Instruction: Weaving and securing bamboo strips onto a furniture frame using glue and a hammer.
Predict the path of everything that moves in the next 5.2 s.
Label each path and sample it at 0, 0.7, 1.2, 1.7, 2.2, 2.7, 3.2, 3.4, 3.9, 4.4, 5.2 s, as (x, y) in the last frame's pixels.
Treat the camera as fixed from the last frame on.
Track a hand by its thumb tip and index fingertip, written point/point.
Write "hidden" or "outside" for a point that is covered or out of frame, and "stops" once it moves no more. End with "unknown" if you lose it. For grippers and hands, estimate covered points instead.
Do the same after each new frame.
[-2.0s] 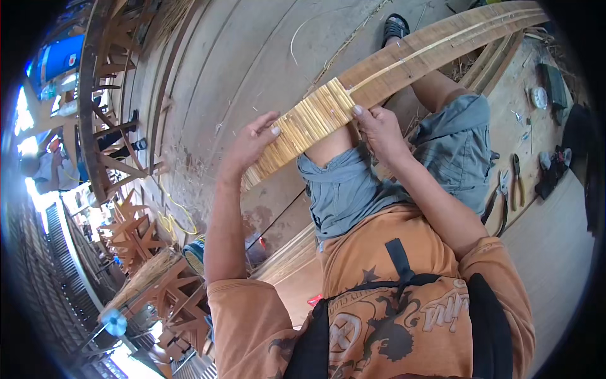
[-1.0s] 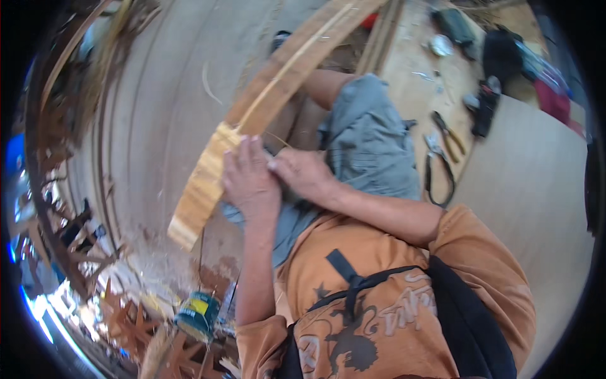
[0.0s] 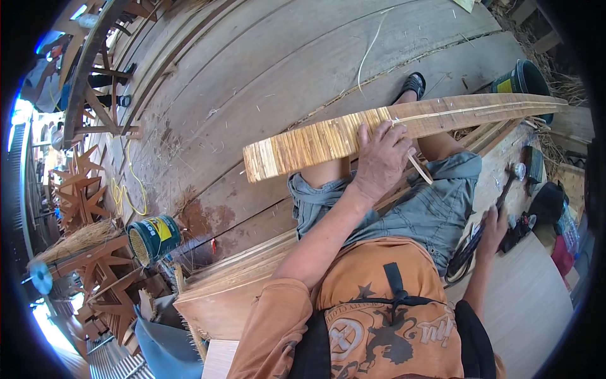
curved wooden frame piece partly wrapped in bamboo: (402, 119) (413, 127) (409, 128) (411, 125) (413, 126) (408, 124) (410, 123) (409, 124) (411, 121) (401, 119) (398, 120)
long thin bamboo strip: (422, 172) (404, 184) (372, 191) (378, 167) (378, 170) (379, 168) (381, 167) (378, 167) (385, 176) (412, 221) (391, 198)
hammer with dark handle: (505, 192) (375, 111) (376, 110) (368, 116) (369, 97) (380, 117) (390, 121) (389, 125) (496, 205) (469, 239) (469, 239)
left hand: (409, 155)/(409, 144) (404, 165)/(401, 154) (337, 161)/(332, 151) (334, 150)/(330, 142) (336, 153)/(331, 146) (337, 151)/(331, 144) (336, 151)/(331, 145) (335, 151)/(332, 142) (342, 155)/(337, 149) (374, 195)/(375, 181) (386, 122)/(380, 104)
right hand: (493, 206)/(495, 198) (389, 119)/(404, 115) (390, 119)/(404, 118) (379, 126)/(397, 123) (377, 113)/(394, 121) (373, 121)/(394, 118) (382, 128)/(400, 124) (380, 133)/(397, 129) (495, 207)/(488, 213) (448, 172)/(441, 168) (375, 126)/(370, 127)

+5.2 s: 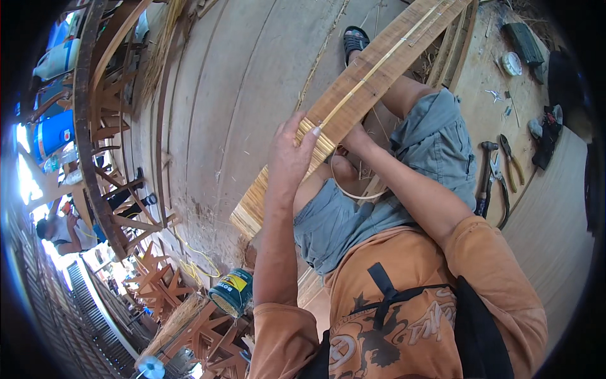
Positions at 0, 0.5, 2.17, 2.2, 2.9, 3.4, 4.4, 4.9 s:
curved wooden frame piece partly wrapped in bamboo: (331, 114) (339, 118) (337, 109) (335, 111) (347, 107) (331, 107) (330, 111) (334, 116)
long thin bamboo strip: (365, 197) (376, 206) (400, 215) stops
small glue applicator stick: (514, 110) (514, 110) hidden hidden hidden (520, 93) (529, 77) (519, 75)
left hand: (315, 131)/(302, 115) (314, 121)/(308, 122) (303, 121)/(309, 119) (303, 120)/(309, 119) (307, 93)/(307, 105) (291, 103)/(304, 114) (291, 112)/(303, 118) (277, 101)/(311, 114)
right hand: (326, 124)/(324, 126) (334, 133)/(334, 132) (511, 99)/(513, 94) (513, 100)/(515, 95) (524, 93)/(523, 84) (524, 112)/(524, 102) (537, 90)/(531, 80) (524, 88)/(521, 75)

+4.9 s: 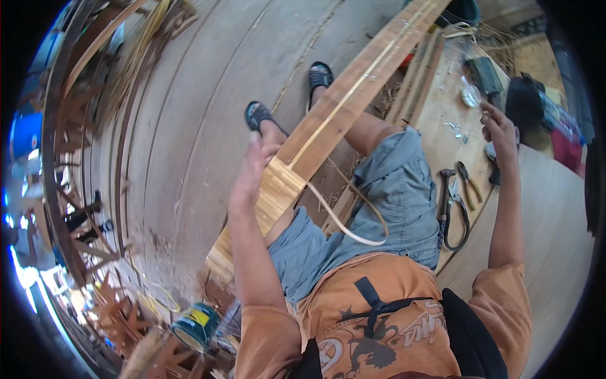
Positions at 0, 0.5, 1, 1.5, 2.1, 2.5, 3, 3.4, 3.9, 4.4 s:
curved wooden frame piece partly wrapped in bamboo: (301, 152) (317, 140) (316, 141) (313, 144) (304, 143) (301, 146) (304, 146) (310, 146) (316, 139) (316, 140)
small glue applicator stick: (478, 106) (329, 163) (330, 153) (324, 162) (482, 111) (476, 104) (435, 118) (375, 140) (338, 157) (323, 165)
left hand: (249, 135)/(277, 149) (263, 131)/(283, 144) (272, 132)/(286, 145) (263, 131)/(283, 151) (251, 136)/(275, 147) (247, 137)/(271, 151) (248, 136)/(273, 150) (261, 132)/(285, 151) (268, 128)/(288, 146) (268, 129)/(289, 148)
right hand: (482, 117)/(479, 106) (360, 174)/(343, 165) (356, 168)/(340, 159) (352, 177)/(336, 164) (487, 121)/(484, 112) (483, 110)/(480, 106) (490, 119)/(488, 111) (405, 161)/(394, 150) (364, 174)/(352, 163) (350, 179)/(338, 170)

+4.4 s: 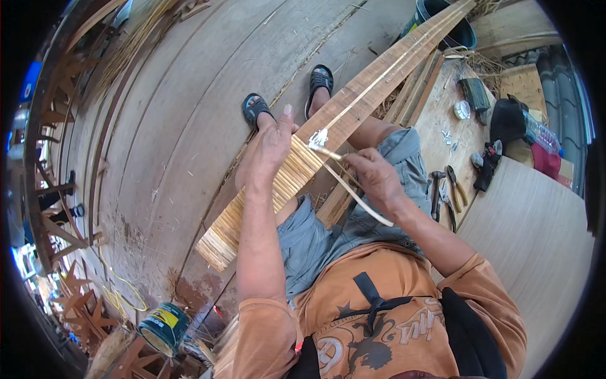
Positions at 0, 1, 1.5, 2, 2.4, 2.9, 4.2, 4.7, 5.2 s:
curved wooden frame piece partly wrapped in bamboo: (328, 128) (320, 133) (320, 128) (315, 126) (312, 123) (328, 128) (318, 128) stops
long thin bamboo strip: (388, 224) (369, 226) (374, 203) (379, 221) (397, 223) hidden (282, 70) (282, 99) (287, 77)
small glue applicator stick: (330, 153) (455, 138) stops
left hand: (285, 109)/(296, 135) (312, 157)/(300, 130) (300, 139)/(297, 132) (305, 176)/(275, 137) (298, 178)/(299, 152) (310, 165)/(296, 141) (288, 127)/(283, 134) (293, 125)/(290, 136) (290, 127)/(286, 140)
right hand: (357, 168)/(347, 158) (370, 218)/(358, 206) (375, 211)/(373, 210) (375, 232)/(374, 236) (385, 230)/(382, 234) (281, 124)/(292, 132) outside (327, 173)/(329, 167) (327, 169)/(329, 166)

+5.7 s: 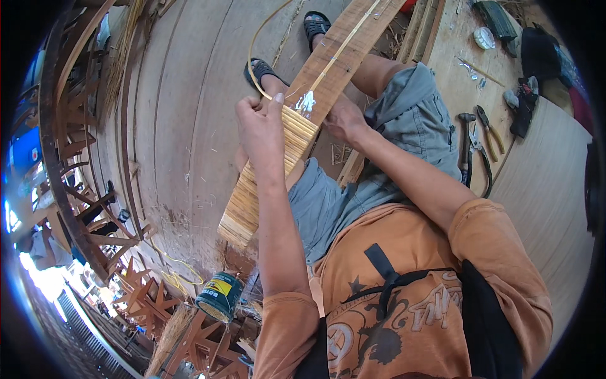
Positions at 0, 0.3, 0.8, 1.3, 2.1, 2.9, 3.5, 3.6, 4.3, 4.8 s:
curved wooden frame piece partly wrapped in bamboo: (312, 90) (313, 94) (313, 92) (314, 95) (314, 94) (320, 83) (316, 88) (317, 88) (318, 93) (325, 95)
long thin bamboo strip: (256, 36) (291, 59) (347, 104) (345, 107) (364, 161) (345, 107) (234, 37) (228, 32) (263, 48) (278, 56)
left hand: (273, 94)/(265, 100) (281, 98)/(280, 112) (282, 95)/(291, 104) (295, 107)/(297, 112) (298, 117)/(292, 94) (272, 98)/(278, 104) (281, 92)/(279, 104) (282, 92)/(280, 107) (282, 95)/(287, 115) (303, 111)/(297, 103)
right hand: (313, 107)/(311, 98) (294, 111)/(289, 95) (323, 130)/(323, 132) (315, 127)/(319, 142) (366, 163)/(374, 179) (270, 103)/(289, 109) (171, 0)/outside (134, 27)/outside (313, 123)/(308, 112) (324, 134)/(318, 127)

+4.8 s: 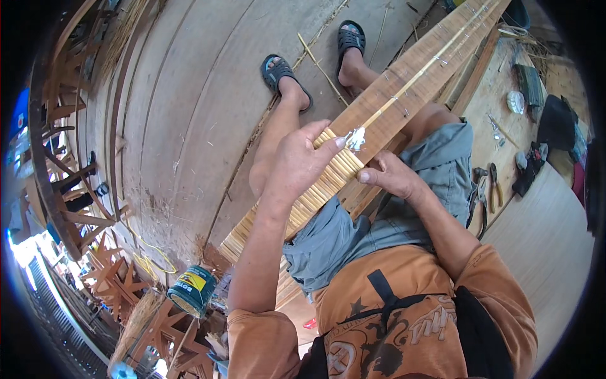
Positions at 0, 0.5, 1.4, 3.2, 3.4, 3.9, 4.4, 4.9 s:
curved wooden frame piece partly wrapped in bamboo: (365, 127) (365, 131) (353, 124) (347, 115) (347, 111) (358, 110) (357, 123) (355, 126)
long thin bamboo strip: (322, 69) (308, 90) (402, 200) (246, 50) (255, 55) (245, 45) (246, 52) (255, 60)
hammer with dark handle: (475, 197) (475, 197) (475, 197) (475, 197) (467, 210) (469, 209) (432, 155) (418, 148)
left hand: (339, 141)/(329, 126) (339, 143)/(329, 132) (335, 134)/(330, 119) (314, 110)/(308, 130) (314, 110)/(305, 123) (323, 105)/(316, 115) (323, 118)/(317, 133) (323, 120)/(319, 136)
right hand: (358, 172)/(345, 156) (352, 171)/(350, 171) (416, 210)/(406, 223) (521, 186)/(522, 171) (465, 204)/(474, 202) (470, 203)/(459, 183) (426, 167)/(430, 146) (409, 166)/(422, 143)

